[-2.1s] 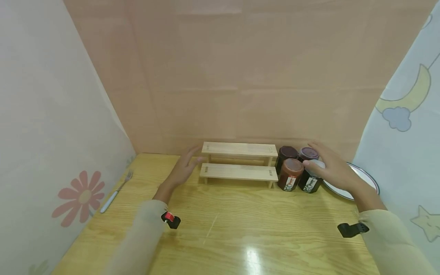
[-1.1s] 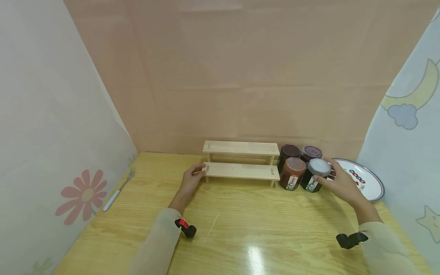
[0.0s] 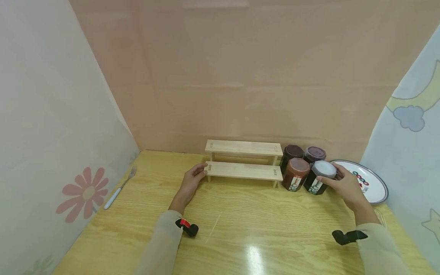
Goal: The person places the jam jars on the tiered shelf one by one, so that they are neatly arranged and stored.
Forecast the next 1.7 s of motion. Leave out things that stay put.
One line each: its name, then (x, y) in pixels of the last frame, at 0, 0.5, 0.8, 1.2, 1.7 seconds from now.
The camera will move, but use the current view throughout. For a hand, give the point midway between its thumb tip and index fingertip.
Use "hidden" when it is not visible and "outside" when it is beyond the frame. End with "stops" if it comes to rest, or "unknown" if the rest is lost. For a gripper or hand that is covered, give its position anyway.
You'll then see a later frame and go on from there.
dark jam jar with white lid: (320, 177) (331, 175) (335, 167) (325, 156) (306, 151)
right hand: (329, 171) (342, 166) (344, 159) (337, 149) (315, 141)

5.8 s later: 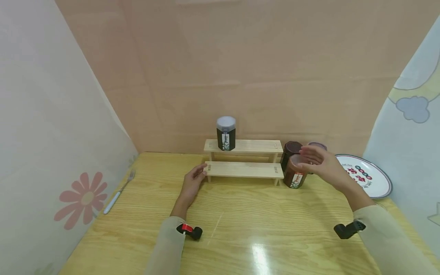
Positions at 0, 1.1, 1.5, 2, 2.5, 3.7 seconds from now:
red jam jar: (295, 173) (297, 171) (297, 172) (298, 171) (299, 164) (272, 140)
right hand: (306, 157) (304, 165) (305, 164) (307, 162) (307, 155) (278, 129)

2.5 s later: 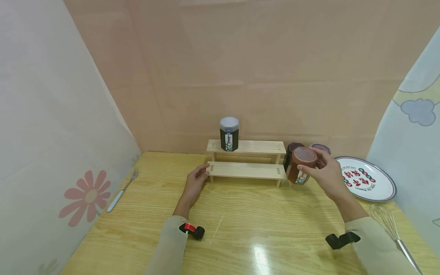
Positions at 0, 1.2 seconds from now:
red jam jar: (302, 166) (275, 141)
right hand: (310, 157) (282, 130)

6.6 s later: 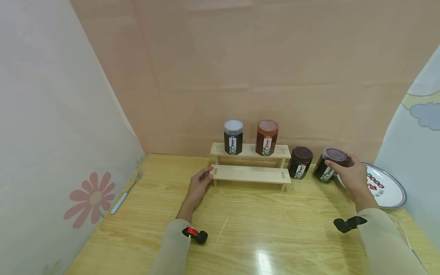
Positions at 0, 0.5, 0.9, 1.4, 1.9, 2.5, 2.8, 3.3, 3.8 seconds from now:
dark jam jar with purple lid: (330, 165) (339, 162) (334, 159) (316, 160) (283, 165) (255, 169) (248, 169) (241, 168) (241, 168)
right hand: (340, 156) (348, 153) (344, 150) (325, 151) (289, 156) (259, 160) (251, 161) (244, 160) (247, 161)

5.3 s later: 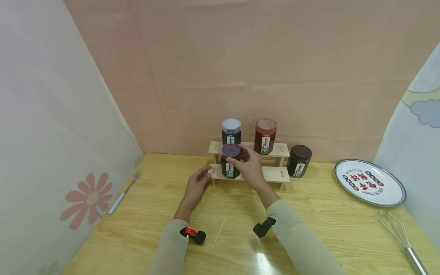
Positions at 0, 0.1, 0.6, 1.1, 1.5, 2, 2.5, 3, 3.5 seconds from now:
right hand: (235, 153) (235, 153) (248, 153) (292, 148) (312, 145) (309, 150) (308, 152) (310, 153) (313, 149)

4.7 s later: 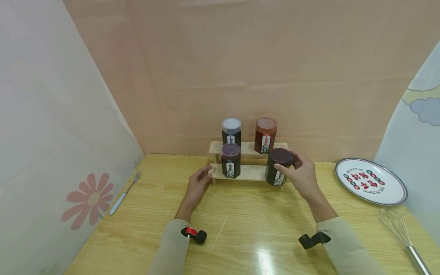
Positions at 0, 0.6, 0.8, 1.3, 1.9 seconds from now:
dark jam jar with maroon lid: (278, 167) (276, 167) (276, 167) (270, 165) (265, 162)
right hand: (285, 158) (285, 158) (287, 159) (280, 158) (275, 153)

